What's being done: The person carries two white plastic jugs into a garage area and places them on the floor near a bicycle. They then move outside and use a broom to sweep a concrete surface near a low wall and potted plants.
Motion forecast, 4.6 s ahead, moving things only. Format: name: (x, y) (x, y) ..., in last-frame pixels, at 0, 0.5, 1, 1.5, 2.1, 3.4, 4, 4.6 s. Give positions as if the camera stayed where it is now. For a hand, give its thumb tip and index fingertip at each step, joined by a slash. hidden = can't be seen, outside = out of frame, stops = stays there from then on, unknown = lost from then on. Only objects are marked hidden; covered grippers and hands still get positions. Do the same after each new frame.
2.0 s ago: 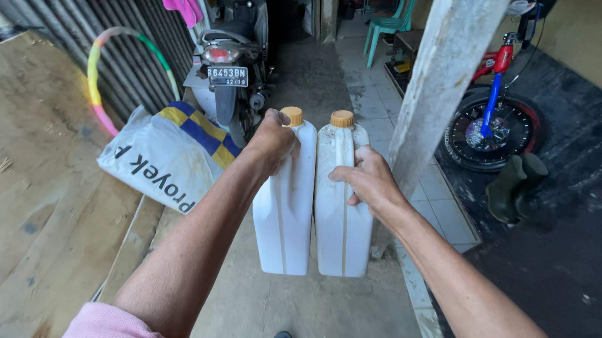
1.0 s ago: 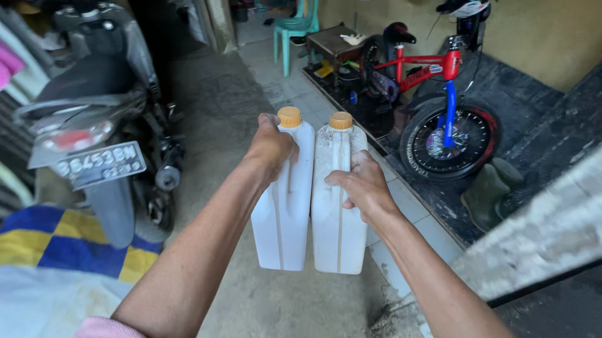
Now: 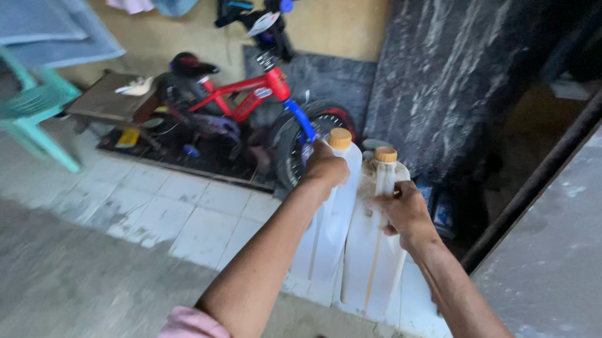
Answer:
clean white plastic jug with orange cap: (326, 211) (391, 162) (420, 140) (426, 129) (421, 174) (350, 166) stops
stained white plastic jug with orange cap: (376, 235) (426, 182) (446, 162) (478, 136) (450, 191) (375, 177) (375, 181) (374, 182)
left hand: (341, 174)/(324, 148) (410, 135)/(405, 125) (437, 122)/(441, 107) (479, 118)/(459, 125) (437, 160)/(445, 149) (378, 151)/(364, 136) (384, 157)/(376, 137) (386, 158)/(377, 141)
right hand: (371, 201)/(378, 194) (428, 167)/(440, 163) (447, 149)/(462, 150) (448, 144)/(468, 132) (452, 183)/(466, 187) (378, 170)/(381, 168) (379, 167)/(381, 166) (420, 183)/(428, 181)

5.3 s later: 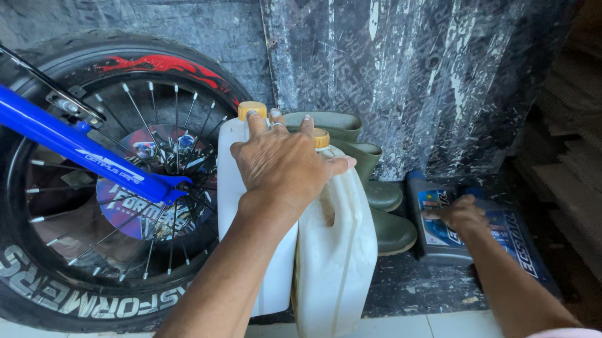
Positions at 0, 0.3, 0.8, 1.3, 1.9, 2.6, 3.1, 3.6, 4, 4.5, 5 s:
clean white plastic jug with orange cap: (252, 214) (256, 215) (256, 215) (260, 214) (256, 211) (263, 214) (267, 213) (266, 216) (265, 215) (266, 213) (268, 211)
stained white plastic jug with orange cap: (335, 239) (339, 237) (341, 240) (339, 235) (340, 236) (342, 239) (344, 240) (343, 240) (343, 238) (344, 236) (345, 233)
grey oil bottle with blue cap: (437, 221) (441, 220) (464, 186) (432, 160) (437, 163) (437, 163) (437, 163) (437, 163) (437, 163) (437, 163) (502, 152)
grey oil bottle with blue cap: (511, 239) (511, 239) (511, 239) (511, 239) (511, 239) (504, 247) (519, 233) (446, 196) (457, 201) stops
left hand: (354, 167)/(307, 121) (356, 166)/(310, 123) (358, 170)/(310, 125) (360, 171)/(311, 133) (362, 168)/(313, 123) (369, 173)/(319, 131) (371, 172)/(323, 137) (372, 173)/(324, 133) (371, 173)/(323, 136) (371, 169)/(320, 129) (368, 168)/(319, 127)
right hand: (422, 214)/(469, 201) (427, 216)/(459, 211) (453, 192)/(466, 181) (435, 172)/(448, 150) (456, 179)/(492, 151) (485, 235)/(504, 236) (521, 234)/(531, 211) (447, 210)/(456, 176) (484, 218)/(486, 172) (459, 162)/(450, 133) (509, 173)/(520, 145)

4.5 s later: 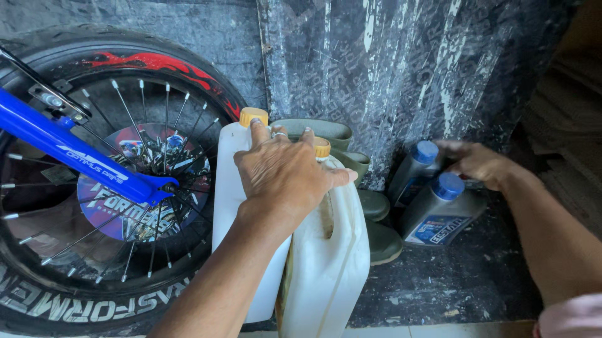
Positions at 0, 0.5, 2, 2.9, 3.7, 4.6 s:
clean white plastic jug with orange cap: (247, 218) (250, 216) (252, 219) (248, 246) (249, 251) (238, 267)
stained white plastic jug with orange cap: (325, 244) (327, 241) (332, 245) (326, 246) (325, 249) (439, 271)
grey oil bottle with blue cap: (415, 172) (484, 167) (513, 182) (529, 173) (529, 173) hidden
grey oil bottle with blue cap: (440, 212) (440, 212) (440, 212) (446, 211) (515, 181) (515, 181)
left hand: (355, 179)/(307, 135) (352, 177)/(306, 133) (355, 178)/(307, 137) (349, 178)/(299, 144) (348, 178)/(293, 162) (259, 193)/(258, 189)
right hand: (444, 175)/(436, 146) (492, 188)/(503, 161) (516, 192)/(552, 174) (458, 221)/(464, 191) (426, 183)/(435, 170) (470, 199)/(445, 172)

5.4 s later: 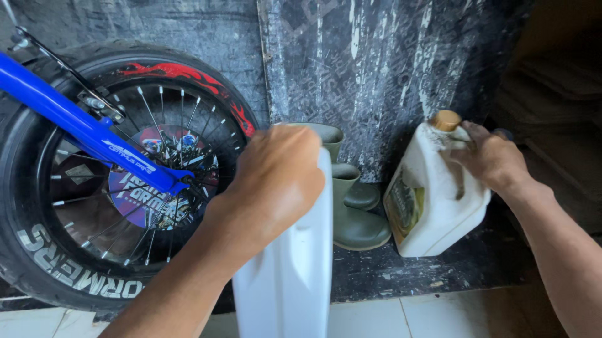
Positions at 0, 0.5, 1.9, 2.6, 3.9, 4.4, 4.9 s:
clean white plastic jug with orange cap: (285, 244) (404, 249) (431, 230) (369, 188) (385, 177) (375, 174) (375, 174)
stained white plastic jug with orange cap: (436, 188) (462, 201) (462, 201) (462, 201) (440, 174) (442, 166) (442, 166)
green rubber boot: (325, 141) (325, 141) (275, 244) (267, 242) (265, 231) stops
green rubber boot: (352, 211) (352, 211) (312, 218) (307, 223) (308, 215) stops
left hand: (300, 165)/(301, 165) (425, 132)/(411, 129) (289, 172)/(288, 168) (296, 194)/(295, 194) (418, 205)/(360, 147) (305, 160)/(290, 124) (275, 175)/(260, 165)
right hand: (450, 152)/(464, 126) (431, 162)/(414, 145) (449, 163)/(452, 129) (388, 172)/(391, 138) (432, 214)/(469, 195) (376, 227)/(361, 180) (329, 194)/(355, 168)

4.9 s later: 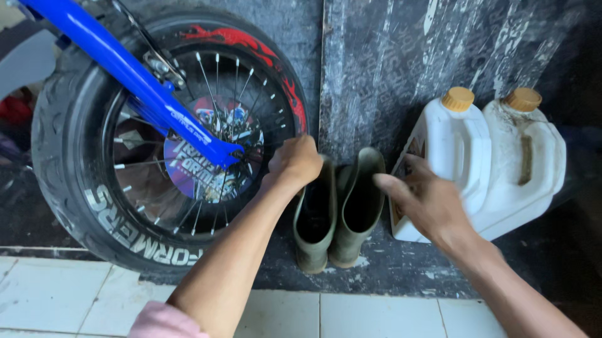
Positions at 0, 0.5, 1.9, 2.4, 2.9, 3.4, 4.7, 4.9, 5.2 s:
green rubber boot: (314, 216) (339, 209) (309, 146) (309, 146) (309, 146) hidden hidden hidden hidden
green rubber boot: (358, 208) (390, 214) (341, 101) (341, 101) (341, 101) hidden hidden hidden hidden
red and blue child's bicycle: (150, 108) (150, 108) (150, 108) (150, 108) (150, 108) (41, 52) outside outside outside
left hand: (322, 159)/(306, 148) (320, 152)/(322, 154) (429, 78)/(408, 49) outside outside outside outside outside outside
right hand: (383, 184)/(412, 159) (415, 184)/(402, 166) (428, 35)/(353, 60) (303, 64)/(295, 99) (108, 28)/(123, 51) (91, 46)/(100, 62) (138, 32)/(132, 48) (152, 42)/(142, 52) (166, 49)/(154, 53)

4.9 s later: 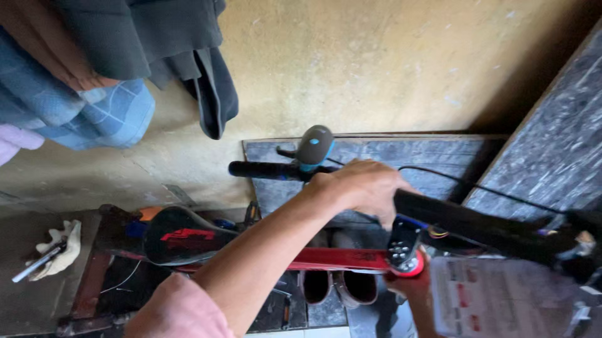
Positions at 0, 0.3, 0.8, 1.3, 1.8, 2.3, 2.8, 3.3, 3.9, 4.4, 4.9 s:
red and blue child's bicycle: (353, 258) (348, 259) (343, 247) (348, 252) (296, 250) (299, 249) (329, 251) (277, 251) (268, 255) (242, 256) (239, 263)
left hand: (384, 225)/(419, 206) (379, 210)/(416, 205) (369, 191)/(404, 177) (247, 172)/(292, 163) (171, 203)/(167, 204) (170, 223)/(159, 222) (150, 210)/(135, 220) (117, 216)/(115, 228) (143, 248)/(155, 255) (189, 266)/(193, 271) (196, 263)/(194, 266)
right hand: (412, 239)/(398, 240) (422, 244)/(407, 241) (414, 239)/(403, 236) (400, 253)/(403, 247) (337, 270)/(340, 256) (355, 269)/(357, 256) (357, 271)/(360, 259) (356, 270)/(360, 256) (248, 269)/(251, 256) (175, 216)/(194, 197) (159, 235)/(167, 225)

